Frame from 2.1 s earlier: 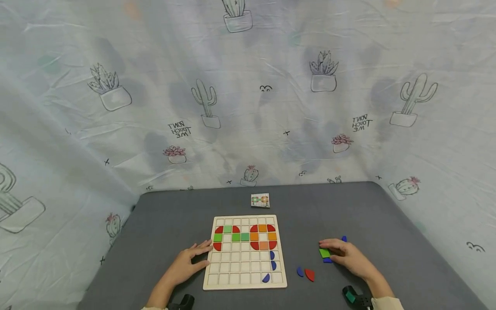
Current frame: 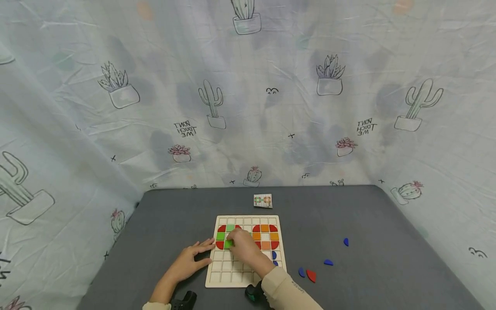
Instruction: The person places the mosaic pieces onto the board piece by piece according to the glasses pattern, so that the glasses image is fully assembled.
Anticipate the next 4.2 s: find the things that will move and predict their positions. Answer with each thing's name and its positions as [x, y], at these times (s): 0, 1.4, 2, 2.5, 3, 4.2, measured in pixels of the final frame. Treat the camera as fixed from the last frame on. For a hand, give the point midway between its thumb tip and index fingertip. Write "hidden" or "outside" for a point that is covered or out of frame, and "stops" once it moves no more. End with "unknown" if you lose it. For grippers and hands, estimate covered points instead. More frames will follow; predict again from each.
red curved tile: [312, 276] [312, 276] [311, 274] [310, 272] [309, 271] [271, 251]
right hand: [227, 246] [244, 248] [293, 269] [304, 276] [307, 278] [268, 251]

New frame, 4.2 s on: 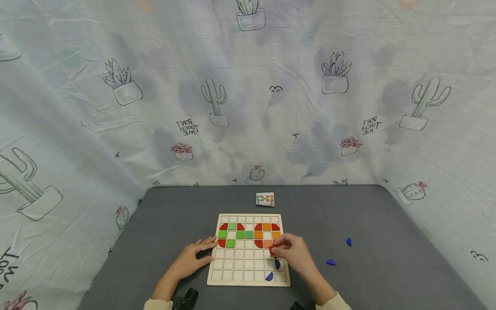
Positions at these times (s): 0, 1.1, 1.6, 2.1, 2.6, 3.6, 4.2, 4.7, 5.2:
red curved tile: [273, 251] [239, 243] stops
blue semicircle tile: [331, 263] [331, 263] [331, 263] [331, 263] [330, 263] [328, 262] [300, 257] [276, 252] [230, 252]
right hand: [270, 250] [237, 243] [236, 245] [247, 233] [288, 241] [323, 265] [317, 259] [274, 250] [227, 250]

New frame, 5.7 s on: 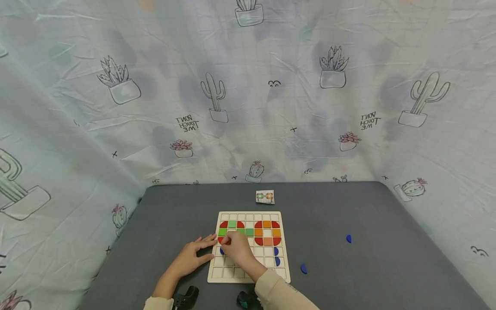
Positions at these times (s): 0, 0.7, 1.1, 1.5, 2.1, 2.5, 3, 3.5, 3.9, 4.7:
blue semicircle tile: [349, 239] [349, 239] [349, 239] [349, 239] [349, 239] [349, 239] [349, 239] [347, 235] [314, 235] [239, 250]
right hand: [219, 249] [217, 250] [219, 249] [225, 243] [283, 229] [329, 228] [347, 233] [345, 237] [312, 236] [236, 248]

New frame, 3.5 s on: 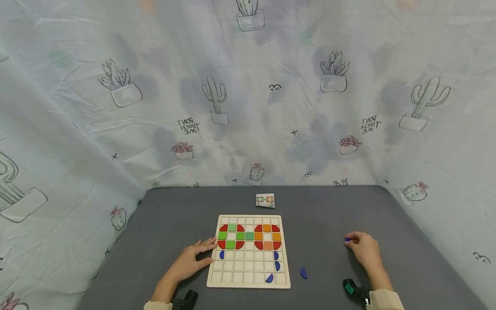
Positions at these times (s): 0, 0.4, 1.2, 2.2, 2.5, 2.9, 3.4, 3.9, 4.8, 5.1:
blue semicircle tile: [348, 239] [315, 239] [239, 254] [219, 263] stops
blue semicircle tile: [304, 273] [304, 273] [304, 273] [304, 273] [304, 273] [304, 273] [302, 271] [301, 268] [253, 267] [238, 271]
right hand: [345, 242] [312, 240] [236, 252] [215, 263] [219, 258] [254, 258] [295, 268] [298, 274] [249, 269] [232, 271]

